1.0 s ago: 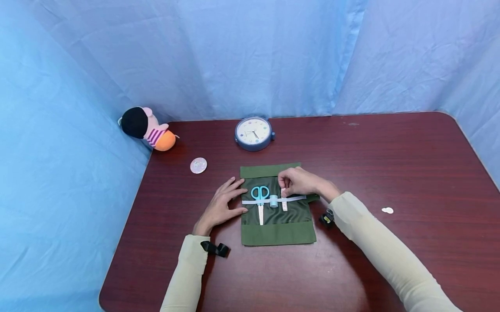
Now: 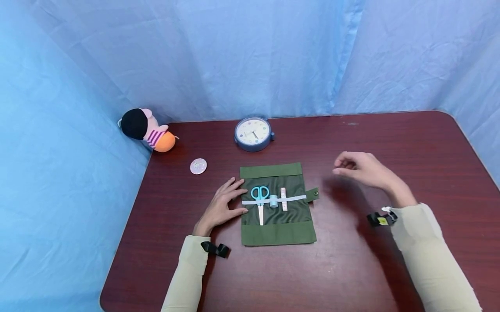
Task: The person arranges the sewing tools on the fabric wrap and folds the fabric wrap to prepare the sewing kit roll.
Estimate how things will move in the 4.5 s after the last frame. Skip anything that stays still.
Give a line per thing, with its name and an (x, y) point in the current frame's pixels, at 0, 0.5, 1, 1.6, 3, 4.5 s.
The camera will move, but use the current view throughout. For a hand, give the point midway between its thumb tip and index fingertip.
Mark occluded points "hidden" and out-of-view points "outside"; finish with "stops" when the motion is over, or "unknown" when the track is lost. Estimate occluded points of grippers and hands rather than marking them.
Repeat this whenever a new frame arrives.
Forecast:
small white needle threader: (387, 209) (387, 209) (387, 209) (387, 209) (334, 176) (293, 185)
right hand: (337, 170) (385, 194) (391, 209) (392, 209) (338, 173) (294, 180)

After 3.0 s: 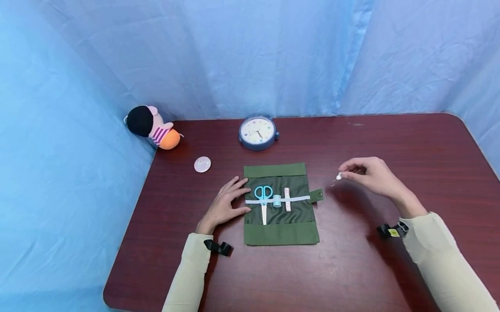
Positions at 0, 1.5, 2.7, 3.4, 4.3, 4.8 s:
small white needle threader: (338, 177) (297, 185) (295, 194) stops
right hand: (342, 173) (298, 181) (296, 192) (295, 192) (327, 188) (331, 218)

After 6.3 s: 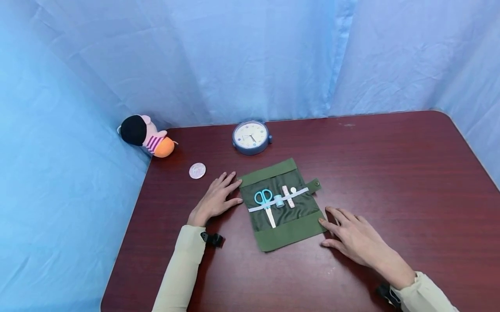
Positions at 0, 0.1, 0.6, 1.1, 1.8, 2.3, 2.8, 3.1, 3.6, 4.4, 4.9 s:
green fabric wrap: (282, 205) (283, 205) (286, 202) (290, 197) (292, 194) (295, 194) (297, 195) (297, 195) (296, 196) (296, 192) (296, 191)
slim pale pink needle case: (288, 197) (289, 197) (291, 190) (292, 184) stops
small white needle threader: (294, 191) (294, 190) (293, 183) (292, 178) (289, 175) stops
left hand: (246, 189) (245, 191) (246, 198) (249, 206) (256, 224) (261, 231) (263, 229) (265, 220) (266, 218) (261, 217) (260, 209)
right hand: (323, 229) (324, 228) (330, 210) (332, 194) (329, 178) (327, 173) (329, 169) (331, 183) (328, 216) (334, 217) (336, 211)

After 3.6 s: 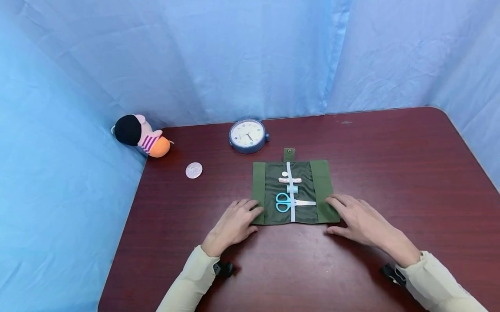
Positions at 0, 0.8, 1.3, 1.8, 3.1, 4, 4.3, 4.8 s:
left hand: (265, 216) (260, 216) (259, 208) (258, 202) (257, 203) (265, 207) stops
right hand: (328, 213) (333, 214) (335, 208) (339, 205) (336, 199) (326, 203) stops

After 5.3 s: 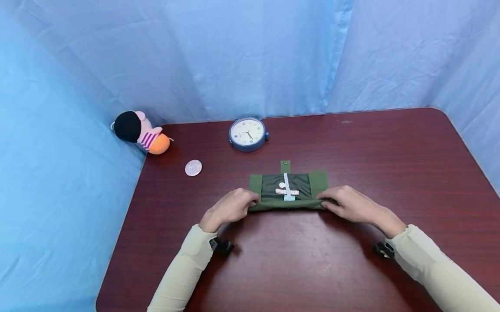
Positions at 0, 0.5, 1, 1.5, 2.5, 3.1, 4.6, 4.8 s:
left hand: (260, 203) (261, 195) (262, 186) (263, 183) (264, 180) (282, 194) (285, 207) unknown
right hand: (321, 200) (321, 190) (321, 183) (320, 181) (320, 182) (309, 193) (308, 202) (306, 188)

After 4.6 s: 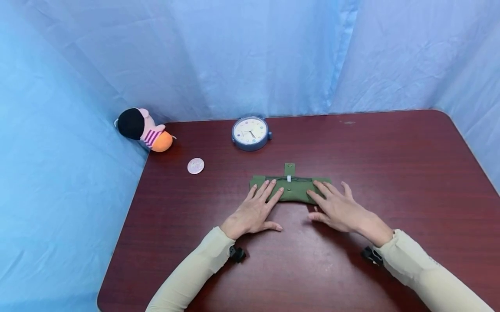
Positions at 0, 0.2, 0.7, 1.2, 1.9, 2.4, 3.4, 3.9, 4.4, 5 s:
right hand: (310, 202) (308, 188) (293, 165) (294, 167) (292, 175) (293, 185) (294, 188) (294, 189) (292, 196) (291, 196)

